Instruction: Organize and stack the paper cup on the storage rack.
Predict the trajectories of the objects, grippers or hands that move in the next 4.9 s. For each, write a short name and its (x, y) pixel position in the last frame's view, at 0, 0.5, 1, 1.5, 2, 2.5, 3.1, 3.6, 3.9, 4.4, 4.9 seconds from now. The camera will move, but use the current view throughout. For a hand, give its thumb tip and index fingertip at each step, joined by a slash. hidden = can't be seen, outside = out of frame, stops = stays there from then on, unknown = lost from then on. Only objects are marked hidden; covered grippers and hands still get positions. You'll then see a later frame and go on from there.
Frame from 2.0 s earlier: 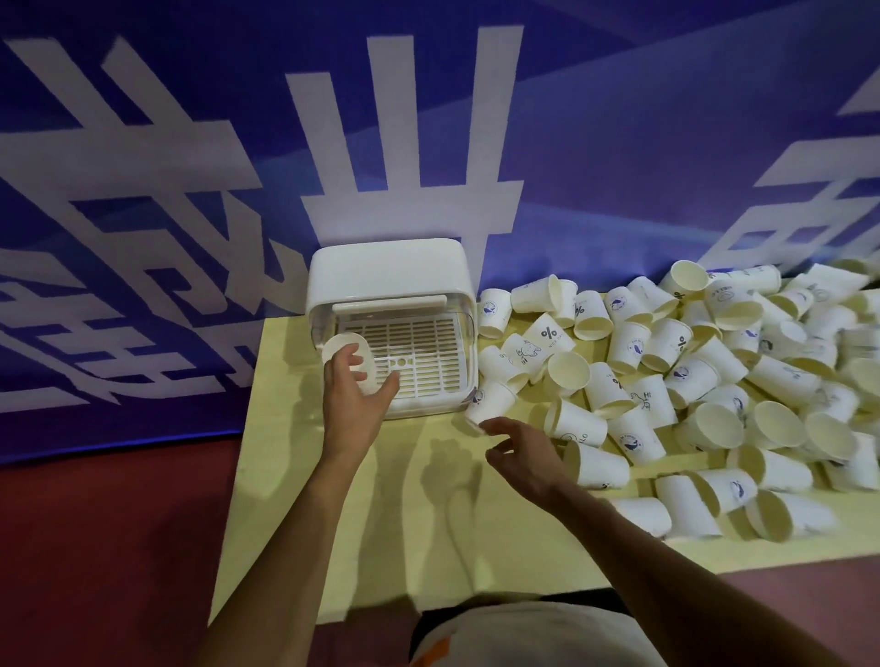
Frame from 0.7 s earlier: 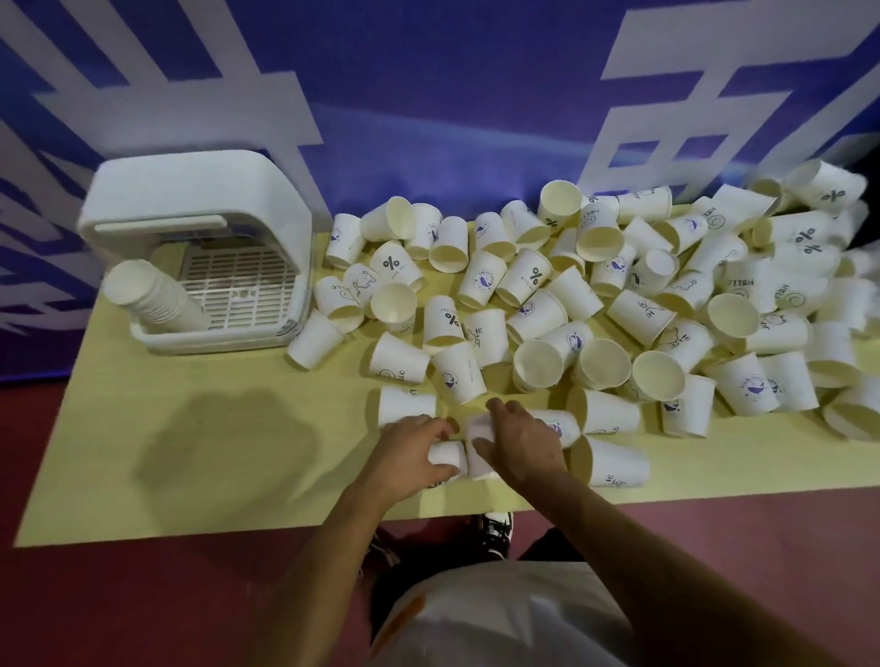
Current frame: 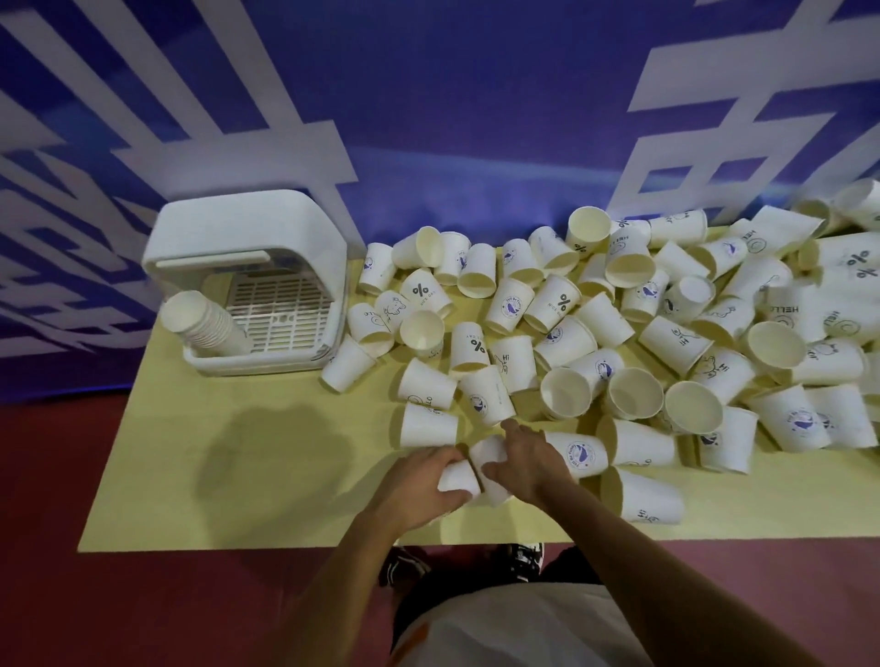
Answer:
white paper cup with percent sign: (452, 480) (425, 434) (309, 374) (163, 301) (148, 296) (165, 301) (179, 313) (152, 309) (135, 302) hidden hidden
white paper cup with blue logo: (491, 466) (474, 418) (382, 369) (294, 343) (279, 339) (280, 333) (275, 330) (242, 318) (187, 307) (153, 295) (179, 312)
left hand: (471, 492)/(463, 458) (439, 437)/(430, 403) (314, 368)/(303, 328) (164, 328)/(128, 327) (177, 315)/(137, 300) (196, 321)/(151, 306) (189, 323)/(162, 305) (173, 315)/(163, 304) (184, 322)/(169, 293) (162, 308)/(128, 286) (180, 315)/(157, 297)
right hand: (486, 464)/(504, 430) (464, 405)/(485, 398) (370, 353)/(379, 343) (286, 329)/(313, 319) (269, 346)/(307, 344) (262, 350)/(287, 331) (258, 357)/(277, 330) (229, 346)/(249, 315) (177, 337)/(191, 299) (216, 342)/(212, 315) (203, 338)/(219, 299)

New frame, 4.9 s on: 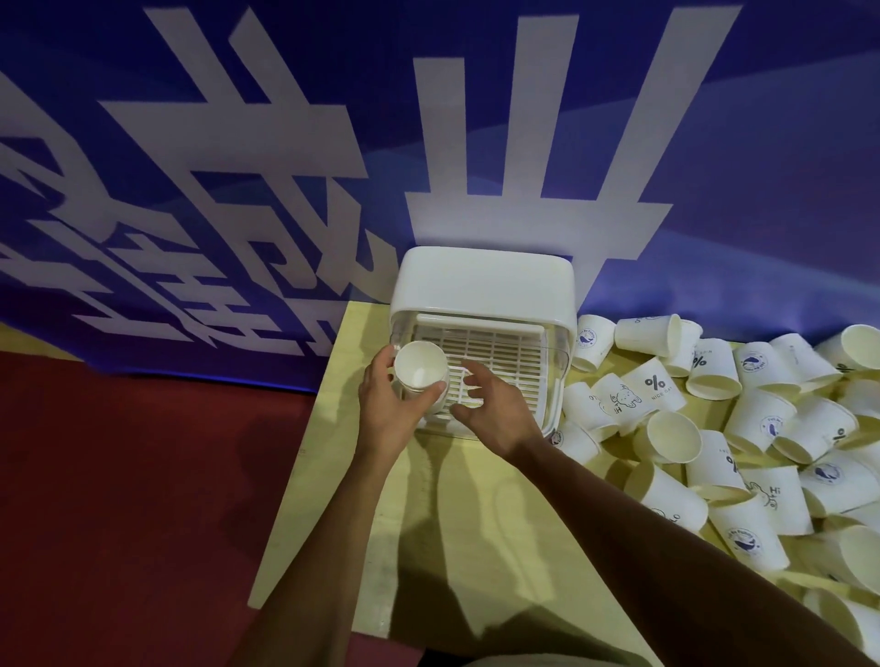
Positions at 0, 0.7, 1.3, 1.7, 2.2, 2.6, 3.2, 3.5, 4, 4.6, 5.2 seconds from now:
white paper cup: (853, 557) (853, 557) (853, 557) (853, 557) (813, 539) (818, 536) (649, 443) (469, 386) (423, 362) (423, 369) hidden
white paper cup: outside outside outside outside (872, 537) (877, 539) (697, 442) (572, 422) (509, 393) (474, 383) (416, 351)
left hand: (445, 381)/(400, 348) (434, 384)/(407, 350) (532, 398)/(531, 384) (759, 476)/(759, 458) outside outside/(866, 512) (701, 485)/(654, 417) (497, 411)/(457, 360) (439, 377)/(402, 332) (490, 421)/(478, 368) (437, 377)/(398, 337)
right hand: (452, 407)/(463, 361) (449, 406)/(453, 370) (567, 446)/(562, 420) (796, 497)/(779, 462) outside outside (735, 484)/(751, 424) (573, 456)/(588, 394) (500, 416)/(514, 361) (469, 418)/(477, 356) (486, 411)/(473, 388)

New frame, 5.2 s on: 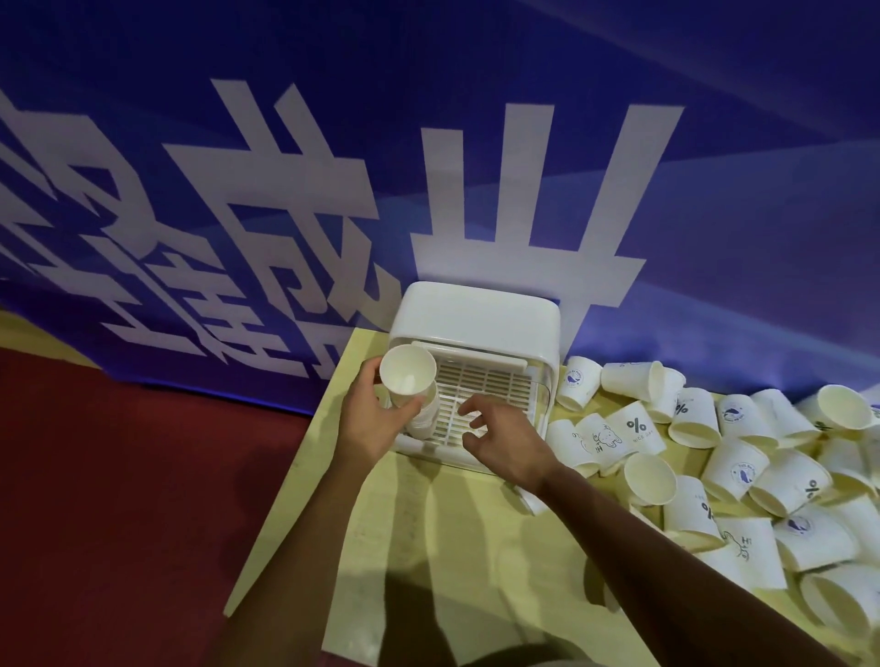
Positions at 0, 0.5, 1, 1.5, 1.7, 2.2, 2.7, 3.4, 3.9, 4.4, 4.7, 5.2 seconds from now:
white paper cup: (408, 374) (414, 387) (414, 394) (422, 365) (421, 361) (414, 358) (412, 359) (412, 359) (412, 359) (412, 359) (412, 359) hidden
stack of white paper cups: (418, 408) (418, 407) (417, 409) (424, 380) (424, 374) (420, 372) stops
white paper cup with black print: (648, 539) (648, 539) (648, 539) (648, 539) (648, 539) (648, 539) (648, 539) (654, 541) (670, 541) (601, 510) (480, 441) (420, 398)
white paper cup with blue logo: (723, 564) (723, 564) (723, 564) (723, 564) (723, 564) (723, 564) (723, 564) (720, 571) (728, 565) (650, 519) (560, 480) (513, 445)
left hand: (424, 399)/(392, 360) (427, 414)/(393, 376) (438, 424)/(397, 396) (445, 389)/(410, 373) (443, 378)/(409, 362) (443, 382)/(398, 362) (541, 463)/(534, 457) (652, 520)/(597, 502) (649, 510)/(597, 502) (576, 474)/(537, 468) (474, 432)/(433, 410) (433, 420)/(395, 388)
right hand: (467, 435)/(457, 413) (465, 450)/(457, 429) (468, 456)/(464, 437) (473, 456)/(466, 452) (474, 453)/(466, 442) (493, 455)/(484, 443) (592, 526)/(584, 502) (733, 602)/(755, 575) (749, 607)/(769, 580) (665, 560)/(689, 512) (560, 520)/(590, 472) (511, 479)/(534, 436)

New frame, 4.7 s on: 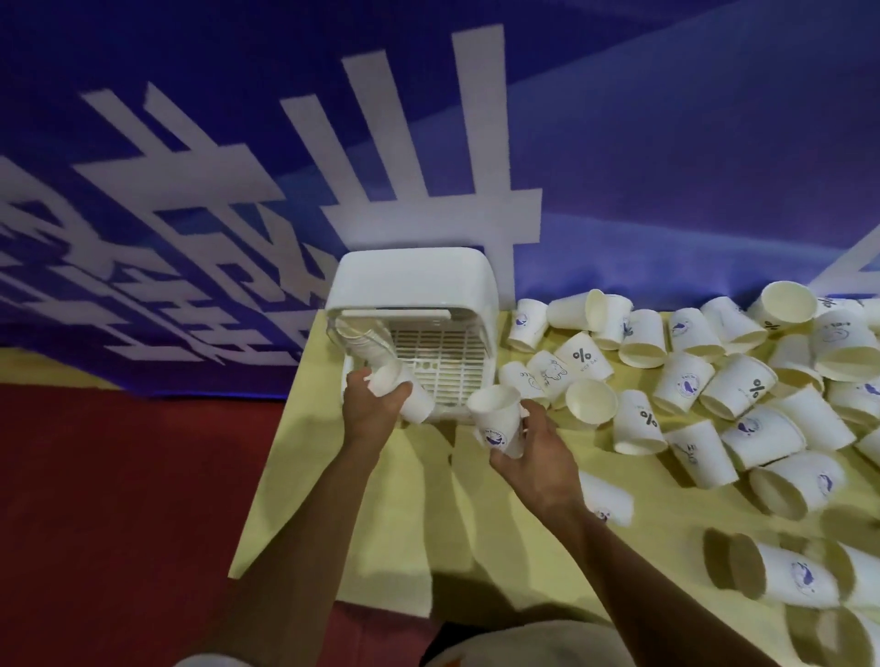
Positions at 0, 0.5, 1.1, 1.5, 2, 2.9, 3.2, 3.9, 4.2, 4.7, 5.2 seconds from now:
white paper cup with black print: (401, 391) (354, 363) (357, 369) (321, 358) (321, 358) hidden hidden hidden hidden hidden hidden
white paper cup with blue logo: (496, 417) (453, 391) (437, 386) (400, 374) (356, 354) (374, 379) stops
white paper cup with blue logo: (503, 418) (503, 418) (503, 418) (503, 418) (503, 418) (503, 418) (503, 418) (512, 420) (514, 422) (511, 440) (464, 433)
white paper cup: (588, 402) (588, 402) (588, 402) (588, 402) (588, 402) (588, 402) (588, 402) (586, 399) (583, 400) (578, 403) (519, 391)
left hand: (409, 385)/(372, 371) (382, 382)/(345, 358) (389, 389)/(358, 359) (406, 388)/(389, 350) (375, 361)/(340, 331) (438, 384)/(424, 360) (502, 422)/(492, 397) (522, 435)/(512, 390) (524, 437)/(513, 388) (524, 454)/(509, 407) (478, 439)/(453, 390)
right hand: (490, 452)/(518, 405) (448, 422)/(467, 380) (436, 416)/(445, 376) (402, 400)/(415, 363) (425, 411)/(435, 370) (497, 423)/(509, 386) (553, 429)/(573, 396) (575, 423)/(600, 388) (566, 419)/(603, 381) (562, 424)/(595, 385) (504, 413)/(534, 372)

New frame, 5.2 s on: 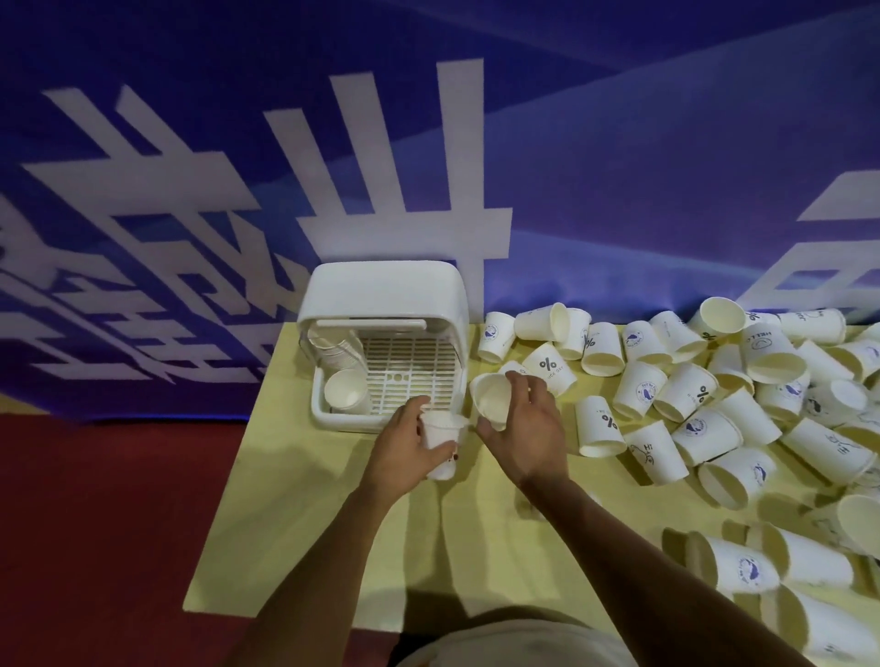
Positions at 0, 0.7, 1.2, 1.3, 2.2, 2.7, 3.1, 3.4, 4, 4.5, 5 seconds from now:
white paper cup with blue logo: (441, 440) (325, 367) (339, 383) (350, 386) hidden hidden hidden hidden hidden hidden hidden
white paper cup: (494, 397) (434, 402) (431, 388) (423, 387) (338, 369) (349, 388) (343, 385) stops
white paper cup: (853, 523) (853, 523) (853, 523) (853, 523) (853, 523) (853, 523) (853, 523) (853, 523) (853, 523) (869, 524) (874, 512)
left hand: (456, 445)/(430, 399) (340, 380)/(308, 352) (356, 391)/(335, 358) (378, 399)/(364, 358) (353, 383)/(313, 351) (369, 401)/(351, 376) (496, 451)/(493, 441) (613, 481)/(615, 472) (777, 510)/(773, 478) outside/(862, 483) outside/(868, 479)
right hand: (481, 418)/(508, 378) (416, 420)/(439, 385) (412, 406)/(435, 370) (404, 402)/(425, 366) (411, 410)/(422, 389) (430, 436)/(444, 398) (544, 466)/(560, 432) (661, 500)/(676, 471) (852, 535)/outside outside outside

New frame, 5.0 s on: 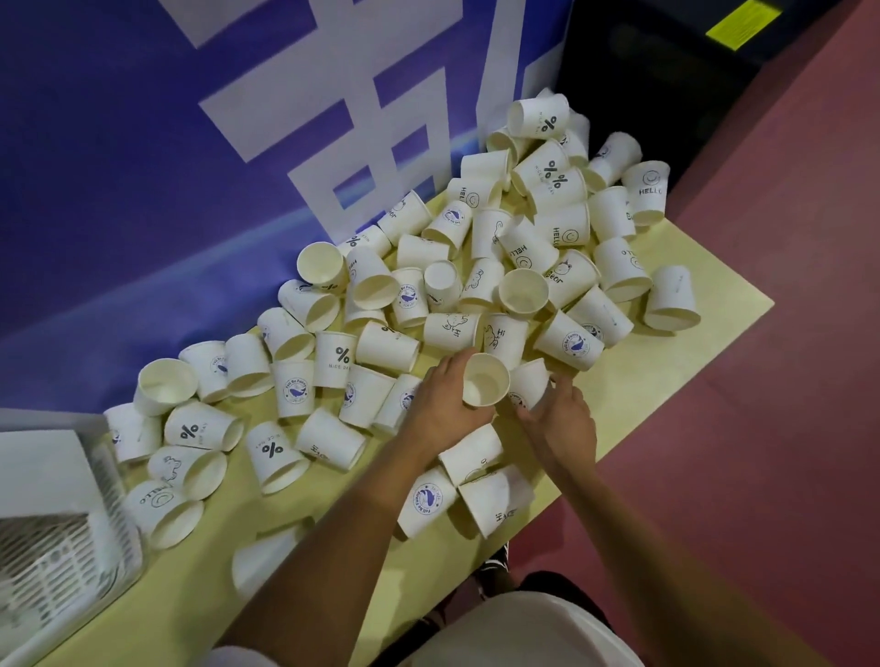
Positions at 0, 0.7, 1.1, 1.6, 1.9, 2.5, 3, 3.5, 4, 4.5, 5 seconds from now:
white paper cup: (484, 381) (334, 417) (134, 517) outside outside outside outside hidden hidden hidden hidden
white paper cup with dark print: (529, 384) (408, 391) (256, 446) (87, 555) (23, 598) (22, 600) outside outside outside outside outside
left hand: (498, 408)/(474, 351) (357, 438)/(311, 383) (172, 525)/(109, 486) outside outside outside outside outside outside outside (93, 598)/(95, 585)
right hand: (510, 400)/(549, 381) (383, 427)/(419, 385) (223, 498)/(246, 443) (45, 625)/(43, 563) outside outside outside outside outside (56, 656)/(36, 601) (176, 583)/(175, 527)

